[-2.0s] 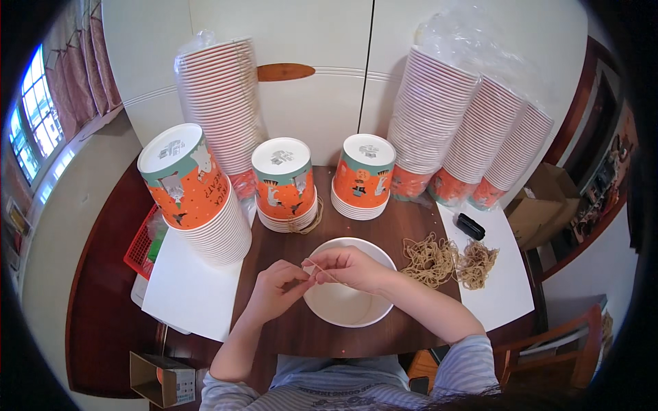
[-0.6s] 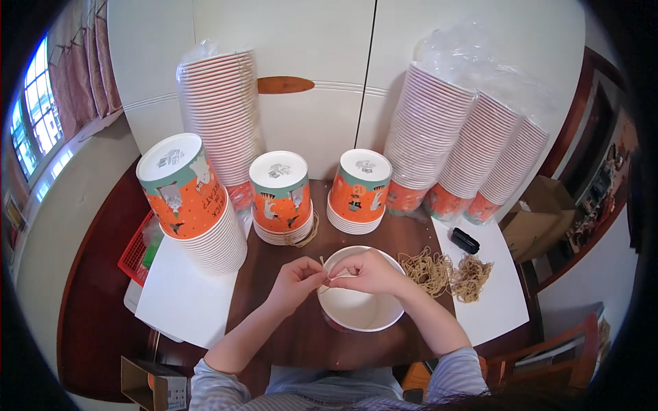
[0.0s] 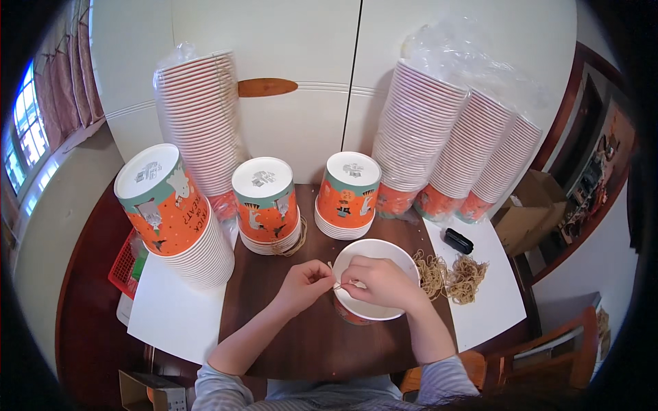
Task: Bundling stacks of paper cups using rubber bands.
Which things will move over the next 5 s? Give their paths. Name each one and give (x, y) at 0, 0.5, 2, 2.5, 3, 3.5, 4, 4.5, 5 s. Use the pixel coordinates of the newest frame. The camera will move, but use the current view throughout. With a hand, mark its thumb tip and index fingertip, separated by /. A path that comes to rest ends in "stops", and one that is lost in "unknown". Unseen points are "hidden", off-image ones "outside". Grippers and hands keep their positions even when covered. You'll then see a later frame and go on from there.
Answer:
orange Halloween paper bucket cup: (375, 279) (375, 267) (374, 265) stops
right hand: (347, 287)/(348, 282) (352, 278)/(352, 272) (354, 274)/(348, 272) (347, 281)/(347, 275) (344, 277)/(346, 272) (342, 277)/(345, 270) stops

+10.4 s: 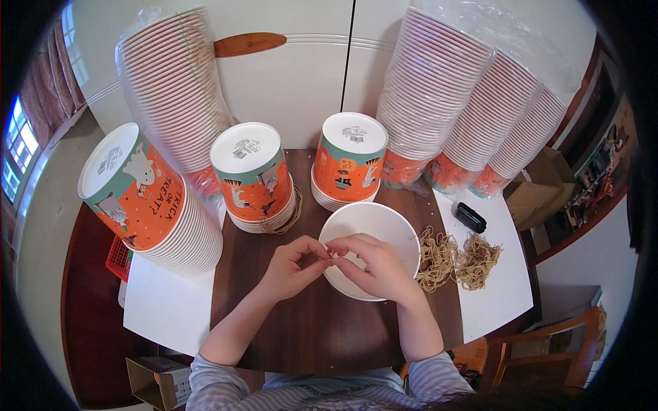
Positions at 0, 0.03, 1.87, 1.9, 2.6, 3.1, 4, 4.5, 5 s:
right hand: (339, 262)/(333, 243) (338, 263)/(332, 246) (341, 255)/(343, 251) (341, 256)/(342, 252) (339, 260)/(340, 256) (344, 256)/(342, 246) (338, 260)/(341, 255) stops

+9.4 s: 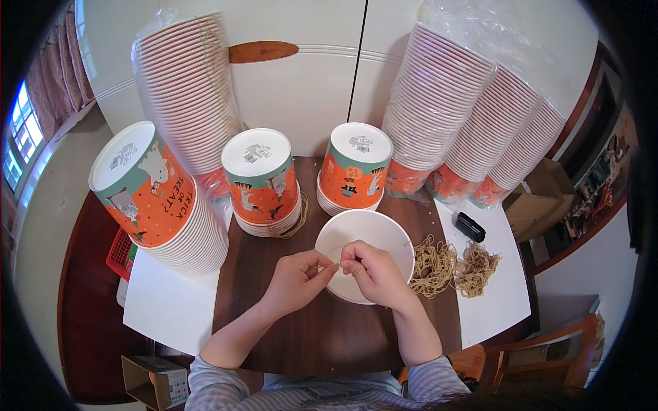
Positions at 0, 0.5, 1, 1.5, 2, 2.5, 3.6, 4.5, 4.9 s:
orange Halloween paper bucket cup: (364, 255) (364, 253) (366, 252) (363, 258) (355, 263) (345, 261) (329, 260) (337, 258) (343, 262)
piece of tan twine: (339, 265) (333, 266) (338, 269) (327, 297) (333, 309) (337, 311) (337, 313) (339, 303) (343, 309)
left hand: (332, 269)/(330, 268) (332, 268)/(330, 267) (327, 273)/(327, 266) (321, 310)/(324, 306) (333, 315)/(331, 310) (332, 315)/(333, 312) (329, 314)/(331, 315) (300, 298)/(302, 300) (335, 310)/(339, 310)
right hand: (345, 261)/(347, 262) (344, 264)/(345, 265) (348, 275)/(348, 266) (338, 314)/(336, 310) (346, 324)/(343, 317) (347, 322)/(345, 318) (348, 320)/(347, 313) (383, 306)/(378, 304) (357, 333)/(359, 317)

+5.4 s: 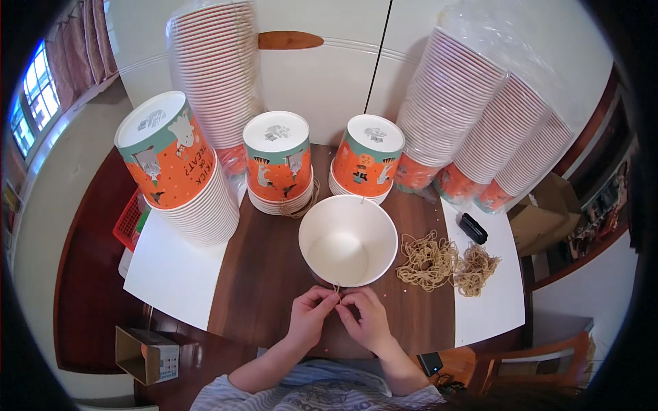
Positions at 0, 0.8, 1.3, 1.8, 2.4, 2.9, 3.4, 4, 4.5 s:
orange Halloween paper bucket cup: (347, 241) (337, 246) (345, 247) (344, 244) (350, 243) (351, 242) (331, 286) (338, 202) (282, 120)
piece of tan twine: (338, 292) (333, 305) (331, 305) (329, 303) (325, 294) (331, 283) (347, 265) (325, 214) (310, 180)
left hand: (333, 297)/(336, 296) (322, 294)/(325, 295) (319, 289)/(324, 290) (325, 287)/(327, 289) (316, 277)/(317, 278) (298, 270)/(295, 264) (286, 243)/(288, 218) (260, 197)/(270, 200) (243, 154)/(249, 155)
right hand: (341, 306)/(345, 298) (339, 317)/(346, 317) (337, 318)/(344, 318) (337, 313)/(335, 306) (342, 315)/(334, 305) (344, 303)/(346, 291) (387, 262)/(384, 257) (369, 166)/(352, 164) (321, 142)/(318, 145)

